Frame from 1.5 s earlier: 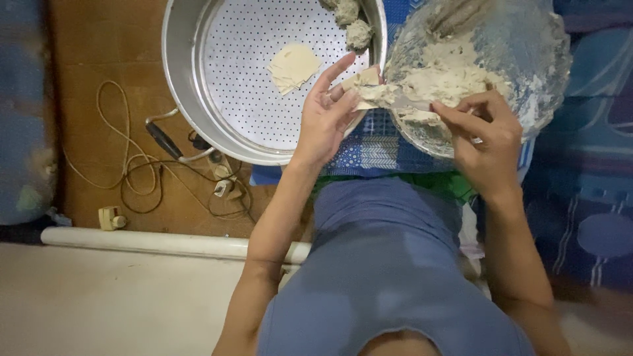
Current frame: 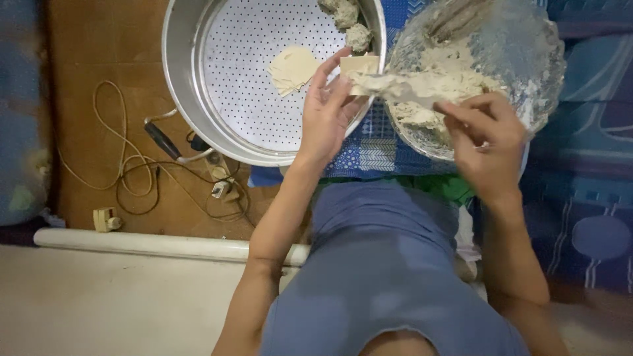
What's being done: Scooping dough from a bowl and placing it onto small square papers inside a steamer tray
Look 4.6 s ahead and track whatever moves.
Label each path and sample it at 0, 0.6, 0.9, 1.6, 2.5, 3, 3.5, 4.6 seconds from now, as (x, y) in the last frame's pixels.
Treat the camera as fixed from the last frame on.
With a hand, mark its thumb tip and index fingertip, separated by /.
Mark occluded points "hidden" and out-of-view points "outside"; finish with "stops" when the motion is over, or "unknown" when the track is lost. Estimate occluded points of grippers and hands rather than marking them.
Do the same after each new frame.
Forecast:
metal fork: (427, 101) (431, 104) (454, 98) (423, 102) (457, 91) (425, 101) (488, 94) (475, 90)
small pale square wrapper: (359, 73) (364, 79) (357, 74) (358, 80) (361, 70) (359, 72) (350, 76) (362, 88)
left hand: (352, 81)/(346, 53) (366, 84)/(361, 51) (354, 79)/(342, 48) (345, 79)/(364, 51) (354, 80)/(347, 61) (345, 74)/(336, 74) (331, 71)/(344, 59) (350, 80)/(352, 56)
right hand: (446, 114)/(440, 103) (455, 113)/(444, 107) (474, 109)/(471, 103) (448, 111)/(434, 103) (479, 103)/(472, 95) (452, 110)/(437, 101) (508, 100)/(507, 92) (486, 90)/(489, 89)

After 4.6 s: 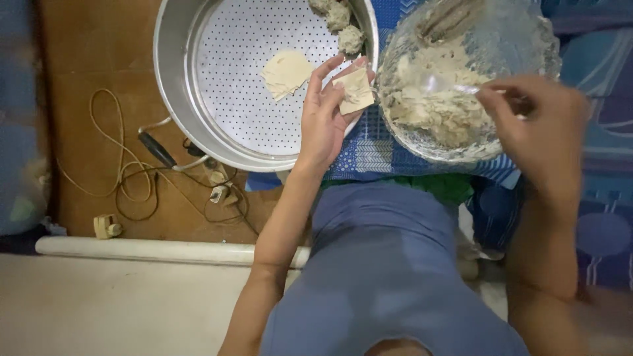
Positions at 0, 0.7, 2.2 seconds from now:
metal fork: (469, 90) (418, 104) (442, 91)
left hand: (342, 83)/(343, 59) (348, 88)/(365, 72) (362, 85)/(345, 47)
right hand: (480, 90)/(483, 89) (436, 112)/(429, 103) (464, 101)/(458, 92)

